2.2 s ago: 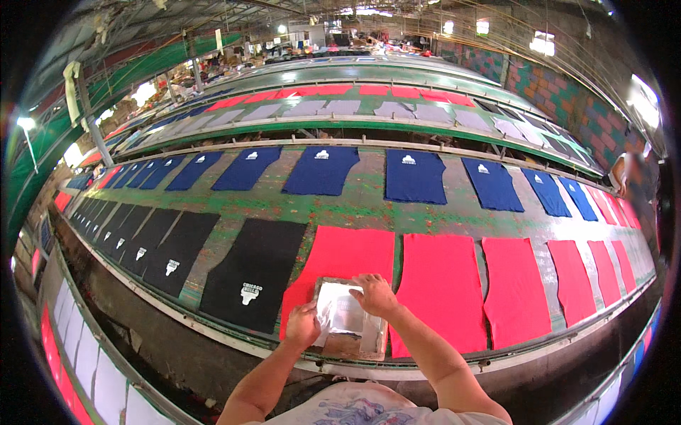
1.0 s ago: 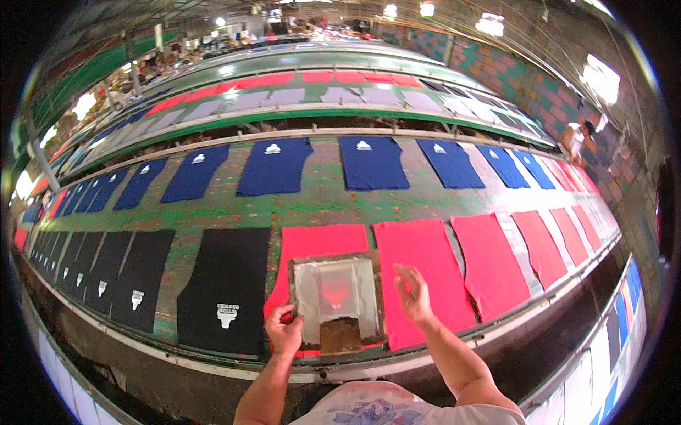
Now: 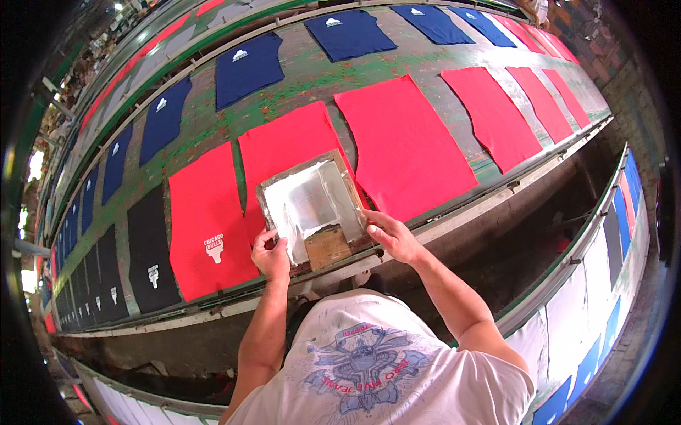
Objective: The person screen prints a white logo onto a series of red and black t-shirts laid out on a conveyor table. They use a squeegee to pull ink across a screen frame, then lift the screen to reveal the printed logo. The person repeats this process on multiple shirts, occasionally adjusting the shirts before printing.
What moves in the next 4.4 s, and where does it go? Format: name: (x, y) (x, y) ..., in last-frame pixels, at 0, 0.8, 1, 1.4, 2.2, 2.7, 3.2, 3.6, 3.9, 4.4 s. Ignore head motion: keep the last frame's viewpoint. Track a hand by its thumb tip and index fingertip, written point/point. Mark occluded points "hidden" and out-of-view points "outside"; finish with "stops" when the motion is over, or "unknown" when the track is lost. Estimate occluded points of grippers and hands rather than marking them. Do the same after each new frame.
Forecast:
wooden screen printing frame with squeegee: (314, 212) (316, 206) (305, 196) (336, 187) (446, 177) (452, 179) (463, 174) stops
red fabric panel: (293, 143) (293, 143) (293, 143) (293, 143) (293, 143) (293, 143) (293, 143) (293, 143) (293, 143) (267, 189)
left hand: (284, 238)/(275, 231) (283, 234)/(275, 227) (270, 226)/(261, 220) (297, 212)/(288, 203) (415, 190)/(413, 182) (405, 195)/(398, 186) (283, 248)/(282, 253) (257, 278)/(256, 276) (265, 273)/(262, 279) (275, 268)/(266, 273)
right hand: (367, 228)/(362, 211) (371, 228)/(366, 209) (364, 224)/(359, 202) (395, 227)/(392, 206) (495, 203)/(487, 193) (491, 191)/(494, 178) (433, 193)/(430, 182) (385, 219)/(387, 215) (391, 226)/(399, 225) (383, 233)/(397, 231)

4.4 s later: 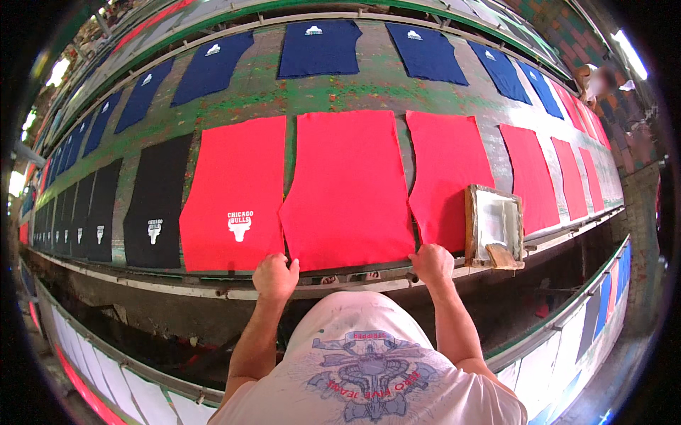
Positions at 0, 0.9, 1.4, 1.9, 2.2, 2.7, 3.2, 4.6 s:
red fabric panel: (347, 191) (347, 189) (347, 97) (337, 164) (337, 167) (337, 183) stops
left hand: (297, 261)/(285, 263) (301, 245)/(302, 240) (257, 109)/(258, 108) (283, 211)/(281, 200) (279, 217)/(269, 202) (285, 244)/(282, 228) (286, 253)/(280, 233) (412, 229)/(407, 212)
right hand: (410, 257)/(422, 259) (401, 243)/(400, 246) (450, 105)/(444, 109) (396, 215)/(395, 216) (400, 220)/(399, 201) (395, 238)/(394, 234) (400, 245)/(399, 241) (524, 261)/(527, 255)

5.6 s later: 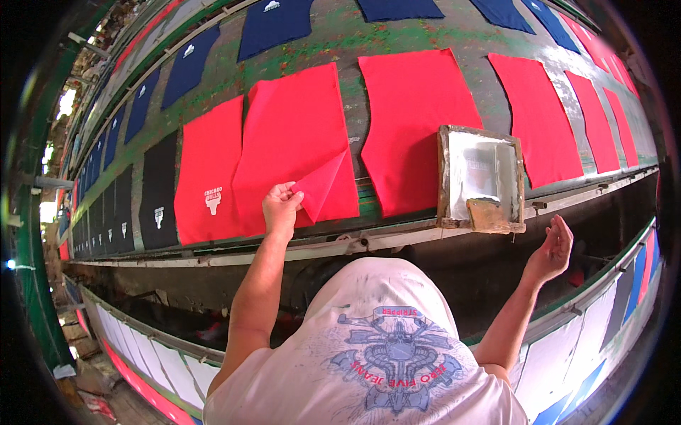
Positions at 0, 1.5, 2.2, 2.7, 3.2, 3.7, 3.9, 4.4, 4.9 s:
red fabric panel: (293, 143) (287, 149) (289, 144) (282, 138) (309, 45) (351, 109) (350, 108) (344, 96) (341, 110)
red fabric panel: (340, 200) (340, 200) (340, 200) (340, 200) (340, 200) (340, 200) (269, 165) (261, 133) (164, 171)
left hand: (301, 191)/(297, 183) (311, 194)/(312, 190) (318, 207)/(315, 194) (214, 172)/(212, 157) (234, 107)/(229, 91) (323, 229)/(321, 217) (325, 225)/(326, 218) (246, 173)/(250, 166) (95, 191)/(90, 177)
right hand: (554, 227)/(557, 218) (366, 252)/(361, 241) (340, 197)/(340, 191) (334, 108)/(334, 104) (421, 22)/(413, 8) (422, 148)/(416, 136) (421, 149)/(416, 136) (409, 149)/(403, 138) (402, 175)/(395, 158)

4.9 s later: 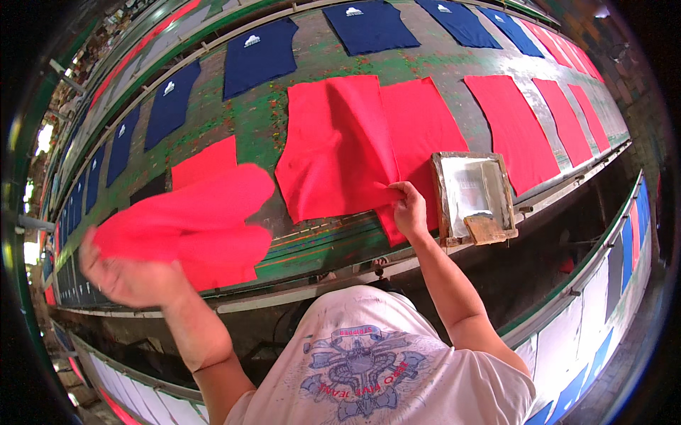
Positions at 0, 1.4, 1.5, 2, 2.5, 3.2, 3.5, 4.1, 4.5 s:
red fabric panel: (337, 147) (313, 197) (313, 197) hidden hidden hidden hidden hidden hidden
red fabric panel: (186, 223) (294, 80) (300, 78) (314, 153) (318, 153) (325, 148) (318, 149) (309, 134) (262, 67)
left hand: (101, 245)/(92, 228) (155, 68)/(155, 57) (151, 90)/(150, 77) (295, 210)/(297, 206) (298, 220)/(298, 217) (299, 222)/(298, 219) (300, 223)/(301, 219) (289, 195)/(288, 191) (147, 91)/(137, 87)
right hand: (399, 203)/(391, 188) outside (424, 0)/outside (391, 186)/(390, 182) (400, 197)/(402, 188) (401, 198)/(411, 188) (398, 198)/(409, 198) (378, 121)/(374, 113) outside

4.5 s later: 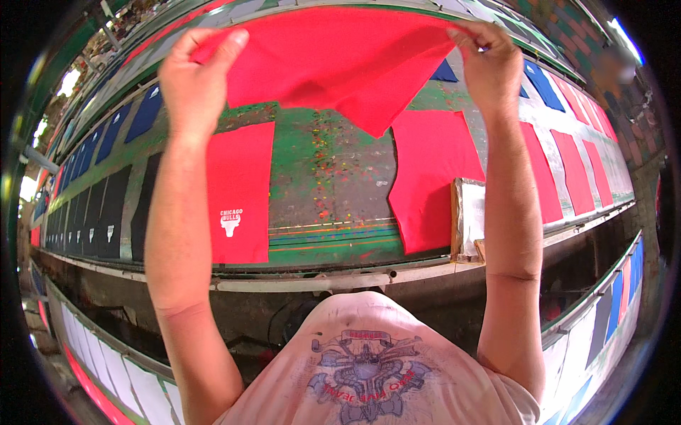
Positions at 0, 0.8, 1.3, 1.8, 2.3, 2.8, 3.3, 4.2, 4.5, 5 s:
red fabric panel: (335, 62) (296, 112) (320, 123) (323, 89) (330, 168) (327, 172) (330, 177) (323, 174) (325, 172) (326, 167)
left hand: (238, 41)/(227, 35) (143, 54)/(151, 47) (218, 73)/(219, 69) (222, 110)/(223, 94) (282, 226)/(280, 216) (272, 229)/(270, 212) (279, 239)/(276, 226) (271, 231)/(266, 223) (267, 219)/(262, 212) (251, 205)/(250, 194)
right hand: (451, 31)/(454, 22) (446, 28)/(448, 24) (416, 38)/(412, 33) (418, 57)/(412, 45) (389, 217)/(384, 210) (387, 221)/(385, 219) (384, 232)/(385, 229) (375, 231)/(377, 228) (380, 218)/(376, 215) (404, 193)/(397, 188)

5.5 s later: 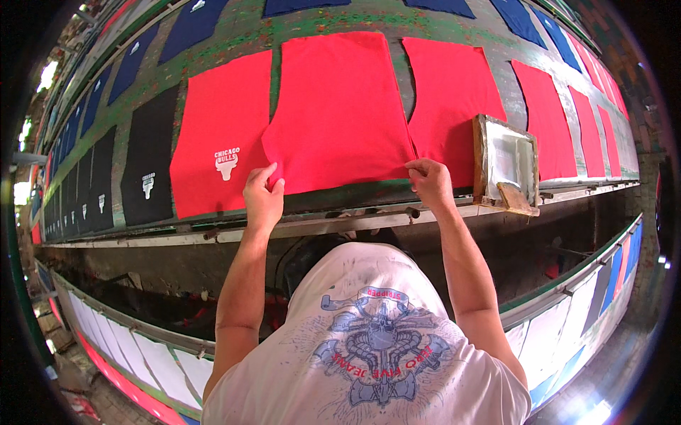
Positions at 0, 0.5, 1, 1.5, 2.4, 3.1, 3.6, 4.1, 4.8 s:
wooden screen printing frame with squeegee: (507, 165) (507, 165) (507, 165) (507, 165) (487, 165) (466, 139) (344, 144) (350, 152) (350, 146)
left hand: (280, 179)/(274, 163) (284, 191)/(277, 175) (316, 187)/(301, 154) (402, 152)/(393, 114) (456, 162)/(450, 141) (434, 146)/(417, 122) (301, 162)/(286, 141) (310, 167)/(295, 147) (307, 165)/(292, 145)
right hand: (411, 172)/(407, 167) (413, 181)/(410, 176) (410, 187)/(410, 180) (424, 191)/(422, 183) (527, 208)/(521, 202) (514, 194)/(513, 178) (400, 184)/(404, 167) (406, 186)/(405, 179) (412, 183)/(410, 174)

